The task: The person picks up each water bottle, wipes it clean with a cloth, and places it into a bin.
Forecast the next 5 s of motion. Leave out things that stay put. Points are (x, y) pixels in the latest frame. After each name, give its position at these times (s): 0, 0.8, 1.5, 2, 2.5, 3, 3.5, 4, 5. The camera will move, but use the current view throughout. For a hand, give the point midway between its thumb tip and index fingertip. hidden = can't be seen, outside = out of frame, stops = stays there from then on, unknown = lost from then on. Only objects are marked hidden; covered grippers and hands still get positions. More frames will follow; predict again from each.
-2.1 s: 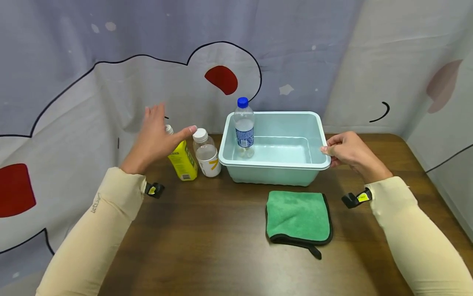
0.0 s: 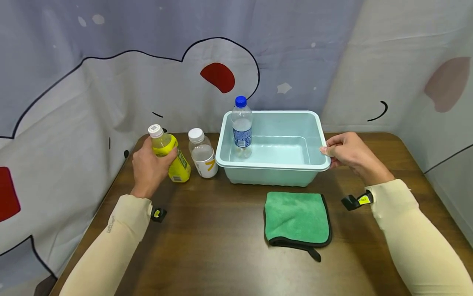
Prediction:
yellow bottle with white cap: (171, 157) (172, 166) (181, 172) (191, 175) (205, 178) (218, 180) (228, 181) (241, 185) (247, 198)
left hand: (167, 144) (166, 154) (177, 162) (187, 165) (202, 167) (216, 171) (227, 171) (241, 176) (248, 189)

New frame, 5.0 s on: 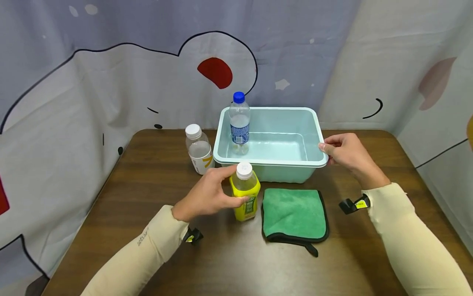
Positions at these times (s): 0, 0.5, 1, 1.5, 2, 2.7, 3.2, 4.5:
green cloth with black trim: (294, 215) (294, 215) (294, 215) (294, 215) (294, 215) (291, 215) (286, 217) (268, 195)
right hand: (316, 146) (316, 144) (310, 150) (294, 171) (274, 197) (268, 212) (272, 208) (258, 177)

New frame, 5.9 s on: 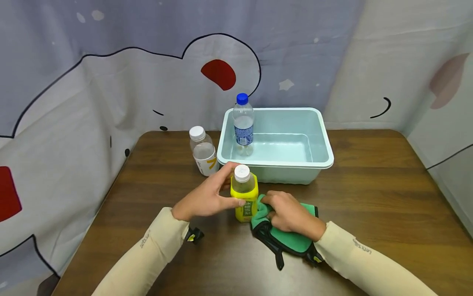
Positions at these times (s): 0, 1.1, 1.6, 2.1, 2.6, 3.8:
green cloth with black trim: (281, 232) (279, 205) (273, 201) (277, 218) (282, 233) (282, 203)
right hand: (265, 209) (269, 187) (262, 183) (264, 200) (266, 216) (273, 188)

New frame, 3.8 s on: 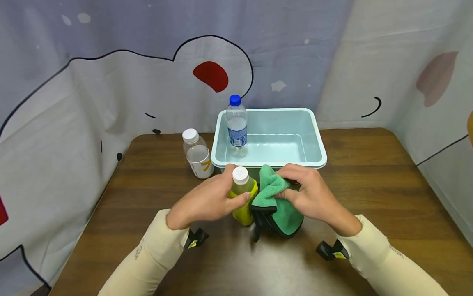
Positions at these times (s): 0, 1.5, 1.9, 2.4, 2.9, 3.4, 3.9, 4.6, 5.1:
green cloth with black trim: (276, 204) (279, 236) (278, 215) (264, 200) (275, 230) (301, 227) (295, 222) stops
left hand: (243, 186) (253, 183) (244, 185) (243, 193) stops
right hand: (268, 189) (264, 216) (269, 199) (258, 185) (263, 210) (288, 209) (268, 221) (265, 219) (271, 216)

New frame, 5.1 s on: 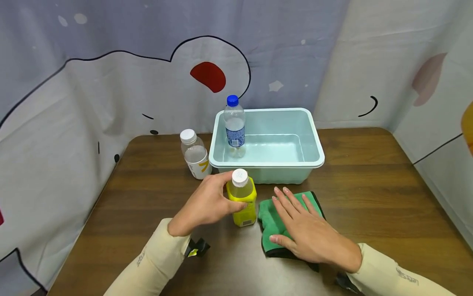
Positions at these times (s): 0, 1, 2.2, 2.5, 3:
right hand: (269, 216) (303, 177) (312, 146) stops

